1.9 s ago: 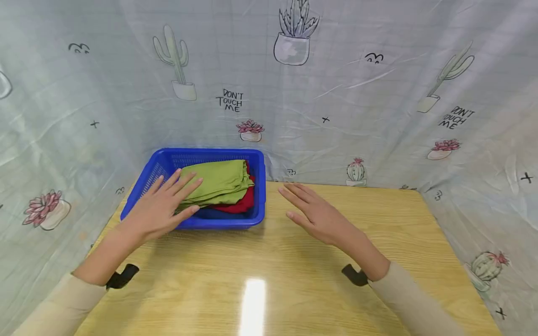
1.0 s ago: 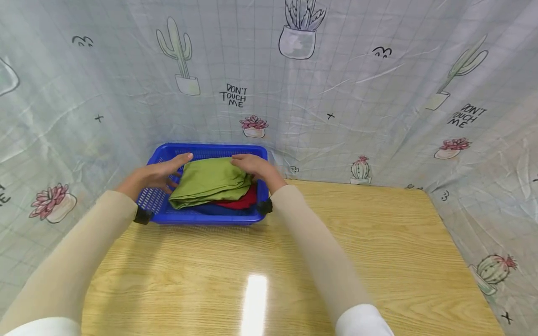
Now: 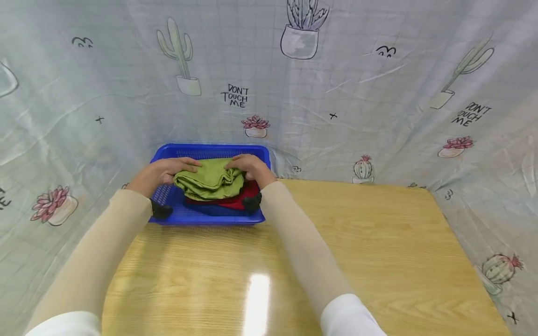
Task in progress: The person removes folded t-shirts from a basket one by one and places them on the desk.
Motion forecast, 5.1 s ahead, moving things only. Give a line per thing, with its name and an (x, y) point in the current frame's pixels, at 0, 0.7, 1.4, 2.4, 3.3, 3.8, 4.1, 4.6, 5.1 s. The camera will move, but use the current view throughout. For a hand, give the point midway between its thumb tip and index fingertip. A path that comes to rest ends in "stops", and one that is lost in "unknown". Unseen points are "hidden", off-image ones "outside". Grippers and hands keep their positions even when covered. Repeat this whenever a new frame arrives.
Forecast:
green folded t-shirt: (210, 177) (209, 179) (211, 181) (215, 171) (245, 191) (268, 201) (276, 207) (295, 212) (314, 210)
left hand: (198, 166) (196, 172) (198, 172) (198, 161) (222, 178) (244, 190) (254, 197) (275, 203) (297, 200)
right hand: (226, 163) (221, 167) (226, 174) (230, 161) (261, 174) (282, 184) (288, 189) (307, 198) (324, 198)

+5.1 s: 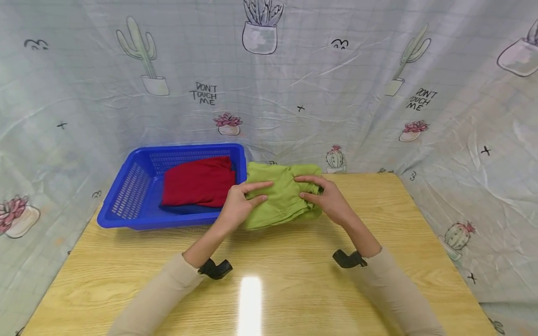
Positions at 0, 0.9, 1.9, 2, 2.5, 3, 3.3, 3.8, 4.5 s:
green folded t-shirt: (282, 194) (292, 189) (310, 185) (310, 184) (315, 182) (310, 180) (312, 176) (306, 180) (304, 178)
left hand: (269, 190) (279, 184) (291, 177) (292, 176) (294, 169) (290, 170) (289, 167) (281, 174) (278, 176)
right hand: (296, 187) (314, 188) (329, 179) (328, 178) (328, 171) (321, 174) (322, 169) (315, 174) (312, 174)

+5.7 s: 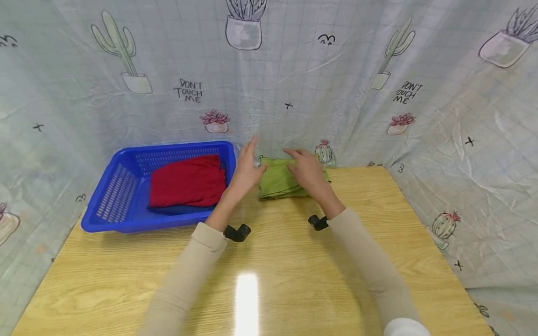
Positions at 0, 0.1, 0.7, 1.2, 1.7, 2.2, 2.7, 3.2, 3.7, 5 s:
red folded t-shirt: (188, 183) (188, 183) (188, 183) (188, 183) (188, 183) (188, 183) (185, 182) (183, 184) (171, 185) (171, 150)
left hand: (259, 150) (252, 148) (173, 150) (157, 156) (153, 157) (150, 162) (166, 173) (159, 180) unknown
right hand: (283, 157) (277, 157) (231, 157) (206, 151) (196, 153) (193, 162) (195, 167) (195, 171) (194, 177) (181, 162)

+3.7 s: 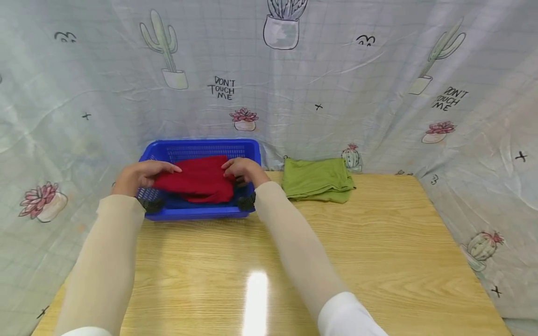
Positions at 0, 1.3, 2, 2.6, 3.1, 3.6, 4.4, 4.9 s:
red folded t-shirt: (198, 178) (201, 145) (193, 131) (198, 136) (206, 116) (202, 136) (213, 155) (249, 161)
right hand: (221, 173) (210, 157) (214, 118) (225, 124) (237, 99) (232, 111) (232, 149) (268, 156)

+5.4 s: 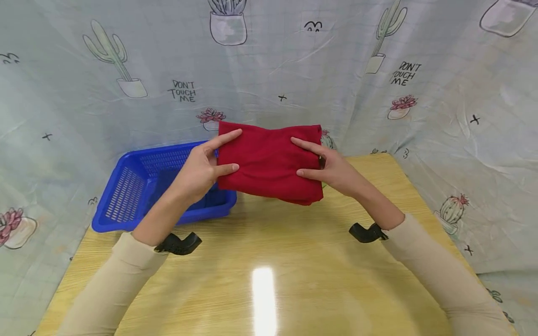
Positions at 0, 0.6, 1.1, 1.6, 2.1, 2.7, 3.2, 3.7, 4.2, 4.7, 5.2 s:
red folded t-shirt: hidden (302, 162) (326, 160) (318, 205) (304, 215) (287, 198) (287, 207) (271, 206) stops

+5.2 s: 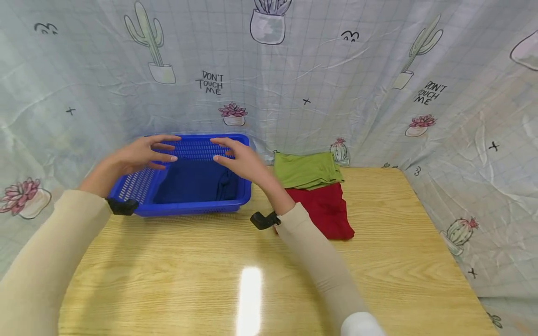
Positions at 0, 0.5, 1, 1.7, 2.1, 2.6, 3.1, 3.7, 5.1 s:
navy blue folded t-shirt: (196, 182) (196, 182) (196, 182) (196, 182) (191, 182) (191, 181) (190, 179) (189, 168) (225, 166)
left hand: (176, 149) (170, 157) (177, 171) (174, 170) (175, 167) (173, 169) (173, 163) (168, 153) (201, 151)
right hand: (209, 148) (205, 151) (209, 168) (212, 171) (206, 171) (202, 173) (201, 166) (201, 152) (240, 148)

